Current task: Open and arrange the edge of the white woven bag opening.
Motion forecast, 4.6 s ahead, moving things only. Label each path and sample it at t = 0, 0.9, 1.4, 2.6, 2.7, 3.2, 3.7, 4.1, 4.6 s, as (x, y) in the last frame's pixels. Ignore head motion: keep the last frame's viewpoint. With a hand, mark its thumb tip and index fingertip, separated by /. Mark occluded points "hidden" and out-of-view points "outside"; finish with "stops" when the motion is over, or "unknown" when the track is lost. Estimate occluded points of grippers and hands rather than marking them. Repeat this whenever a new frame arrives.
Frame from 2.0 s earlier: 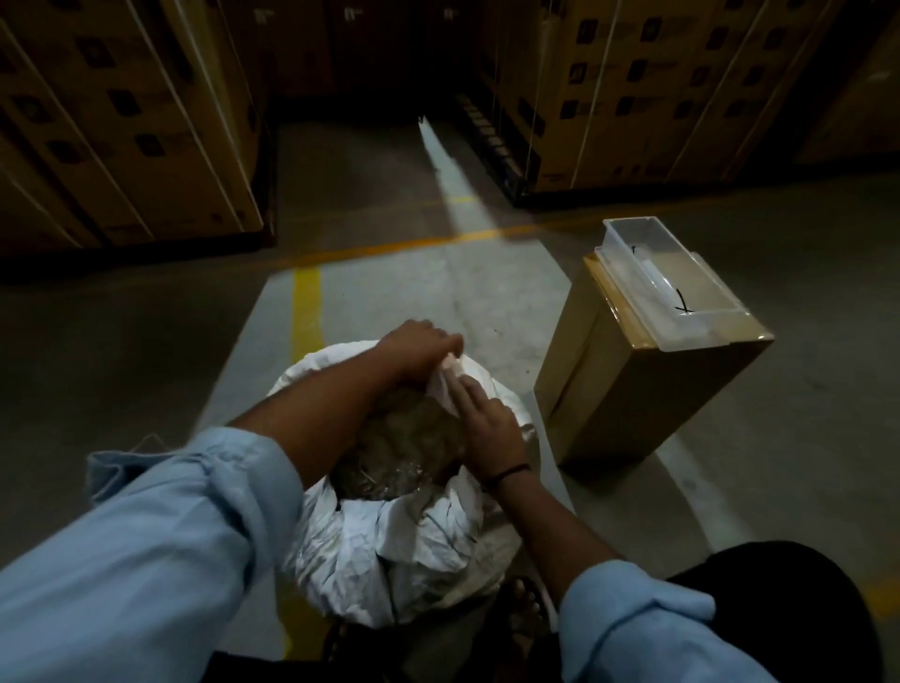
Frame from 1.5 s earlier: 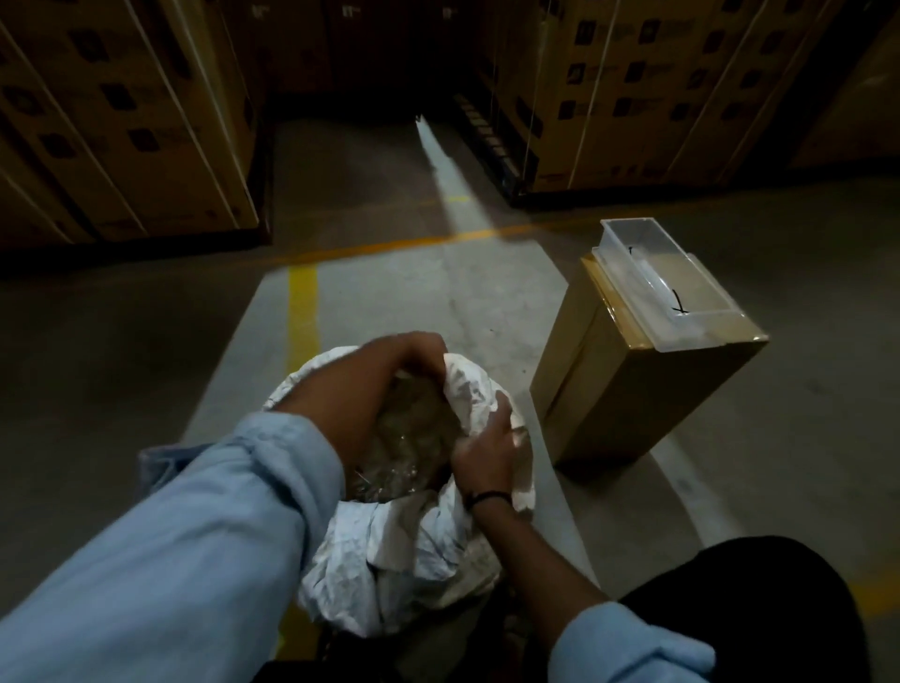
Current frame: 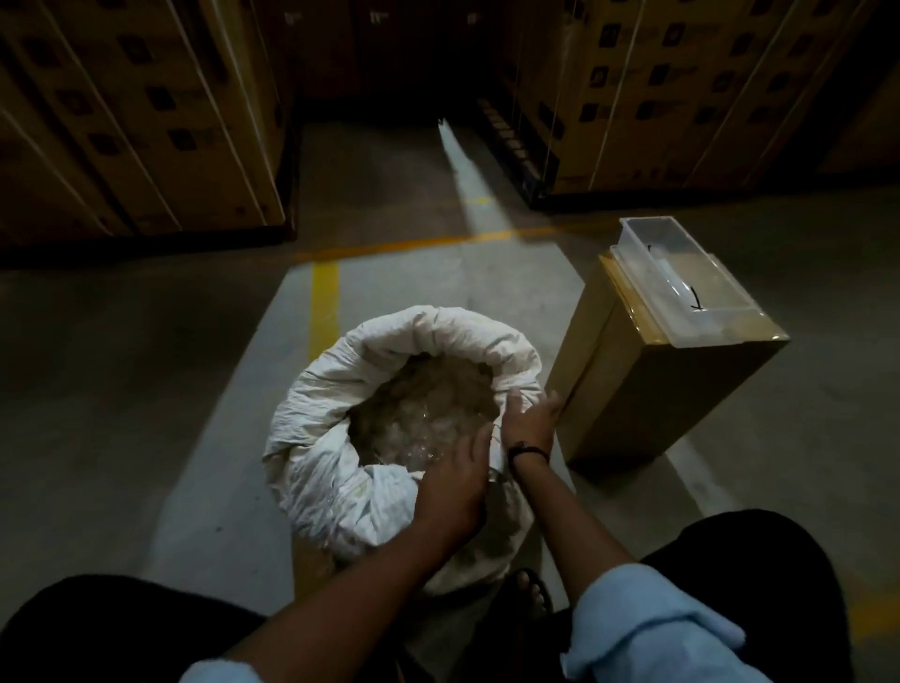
white woven sack filled with clear plastic pieces: (405, 444) (418, 459) (421, 455) (411, 449) (408, 441) (402, 446) (402, 438) (410, 448) (403, 446)
left hand: (489, 494)/(484, 422) (428, 514)/(423, 473) (429, 486)/(392, 440) (317, 385)/(300, 444) (318, 377)/(343, 406) (369, 370)/(297, 387) (367, 360)/(285, 347) (380, 393)/(316, 387) (365, 373)/(355, 335)
right hand: (512, 391)/(548, 395) (476, 479)/(471, 461) (447, 493)/(441, 445) (358, 498)/(354, 416) (361, 497)/(361, 416) (363, 486)/(354, 442) (368, 507)/(337, 446) (366, 545)/(342, 500) (389, 503)/(375, 446)

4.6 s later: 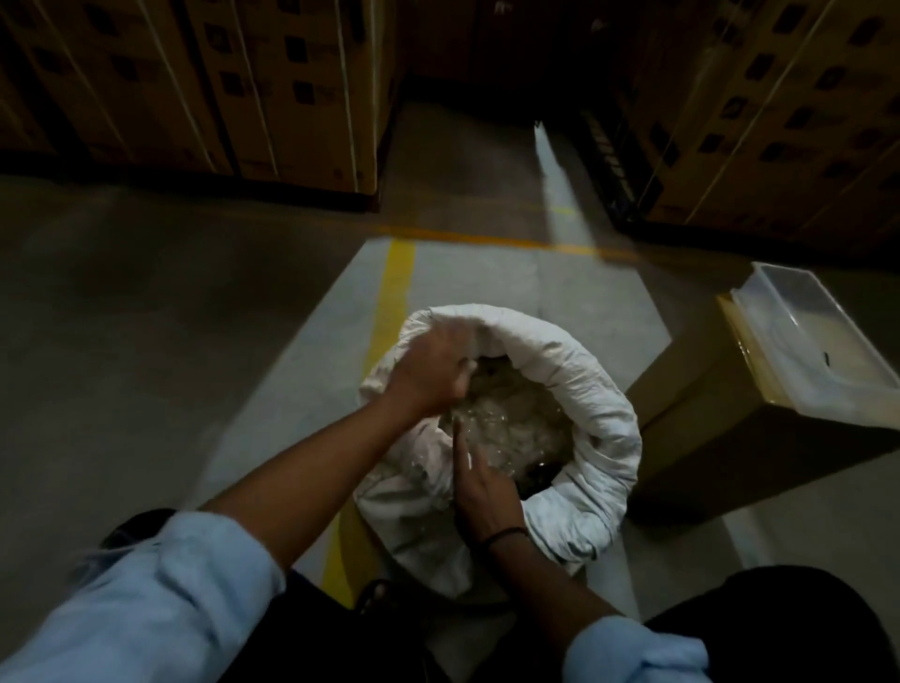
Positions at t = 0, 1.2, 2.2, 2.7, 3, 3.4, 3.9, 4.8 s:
left hand: (475, 365)/(471, 324) (462, 523)/(473, 493) (518, 580)/(511, 537) (511, 569)/(500, 582) (532, 512)/(520, 452) (492, 393)/(478, 343) (482, 410)/(460, 335) (439, 356)/(438, 364)
right hand: (467, 501)/(462, 440) (503, 558)/(497, 490) (528, 576)/(523, 526) (558, 414)/(590, 395) (572, 388)/(572, 398) (534, 374)/(550, 329) (486, 379)/(488, 362) (455, 369)/(447, 316)

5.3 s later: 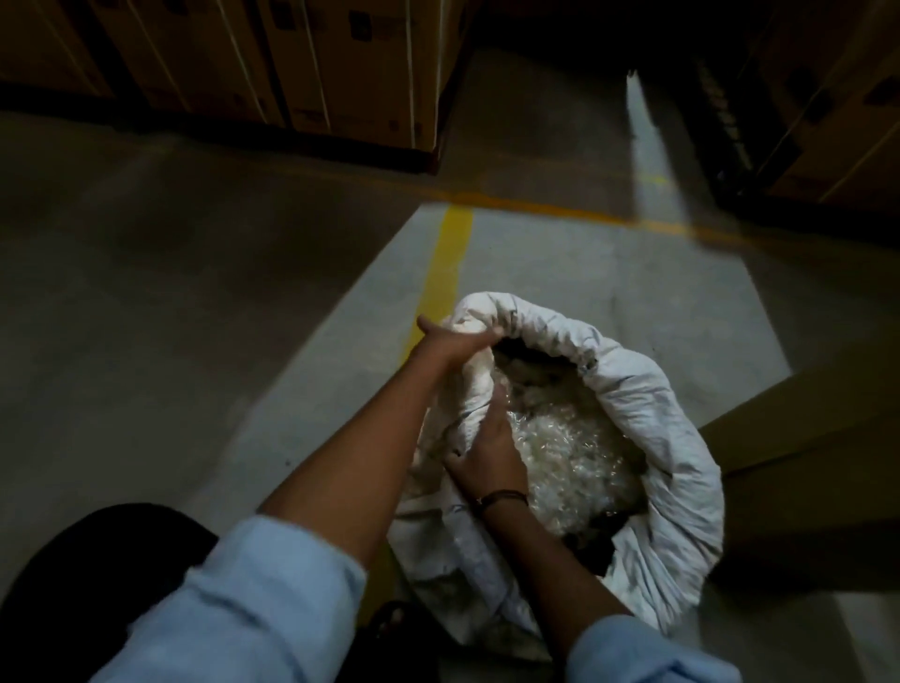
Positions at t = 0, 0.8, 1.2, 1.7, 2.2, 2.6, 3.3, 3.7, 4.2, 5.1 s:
white woven sack filled with clear plastic pieces: (551, 472) (540, 499) (547, 504) (555, 512) (546, 511) (547, 509) (544, 504) (533, 491) (550, 498) (551, 506)
left hand: (505, 332)/(428, 327) (458, 409)/(413, 428) (466, 431)/(410, 418) (518, 518)/(513, 501) (485, 587)/(500, 547) (507, 648)/(533, 567) (543, 462)/(515, 430) (528, 471)/(512, 446) (556, 467)/(537, 439) (510, 541)/(501, 488)
right hand: (442, 452)/(502, 385) (426, 510)/(461, 439) (516, 605)/(517, 527) (532, 564)/(527, 529) (533, 627)/(523, 526) (562, 661)/(549, 613) (574, 414)/(597, 357) (589, 377)/(620, 364) (606, 412)/(617, 370) (601, 466)/(659, 429)

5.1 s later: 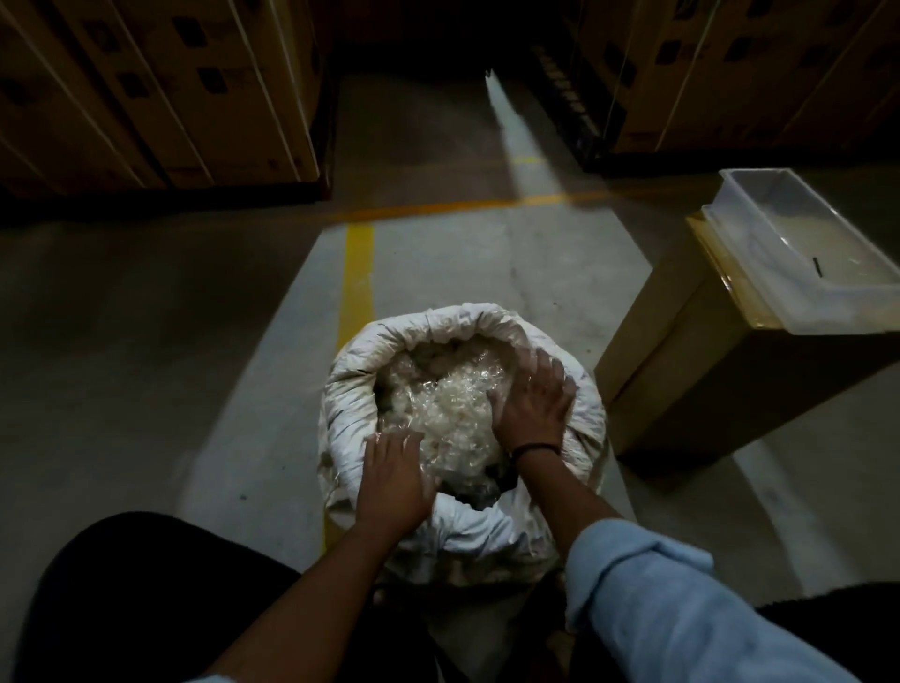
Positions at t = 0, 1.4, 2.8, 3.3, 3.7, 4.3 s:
white woven sack filled with clear plastic pieces: (460, 441) (459, 450) (455, 454) (454, 458) (457, 452) (458, 442)
left hand: (434, 480)/(419, 442) (547, 566)/(514, 540) (516, 577)/(512, 539) (461, 551)/(459, 527) (498, 549)/(462, 533) (416, 462)/(399, 423)
right hand: (492, 396)/(525, 353) (595, 396)/(608, 414) (528, 451)/(612, 467) (508, 436)/(542, 394) (488, 486)/(500, 453) (463, 476)/(470, 428)

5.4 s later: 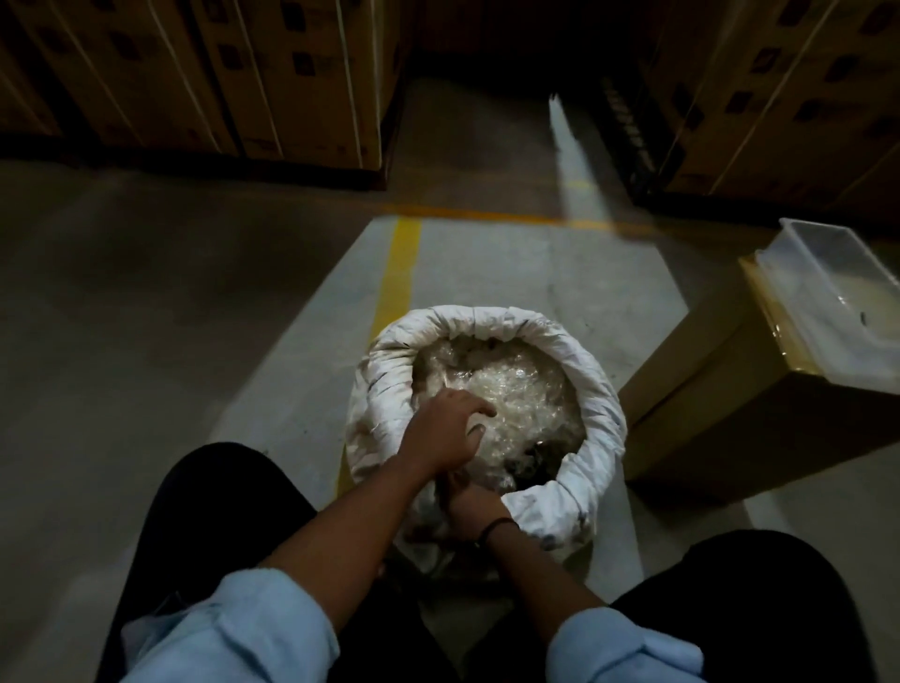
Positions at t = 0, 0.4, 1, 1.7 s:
white woven sack filled with clear plastic pieces: (482, 437) (488, 436) (489, 421) (498, 427)
left hand: (480, 426)/(491, 408) (440, 413)/(440, 366) (443, 379)/(448, 336) (499, 481)/(492, 469)
right hand: (421, 517)/(437, 476) (527, 400)/(548, 366) (518, 336)/(534, 312) (515, 457)/(543, 473)

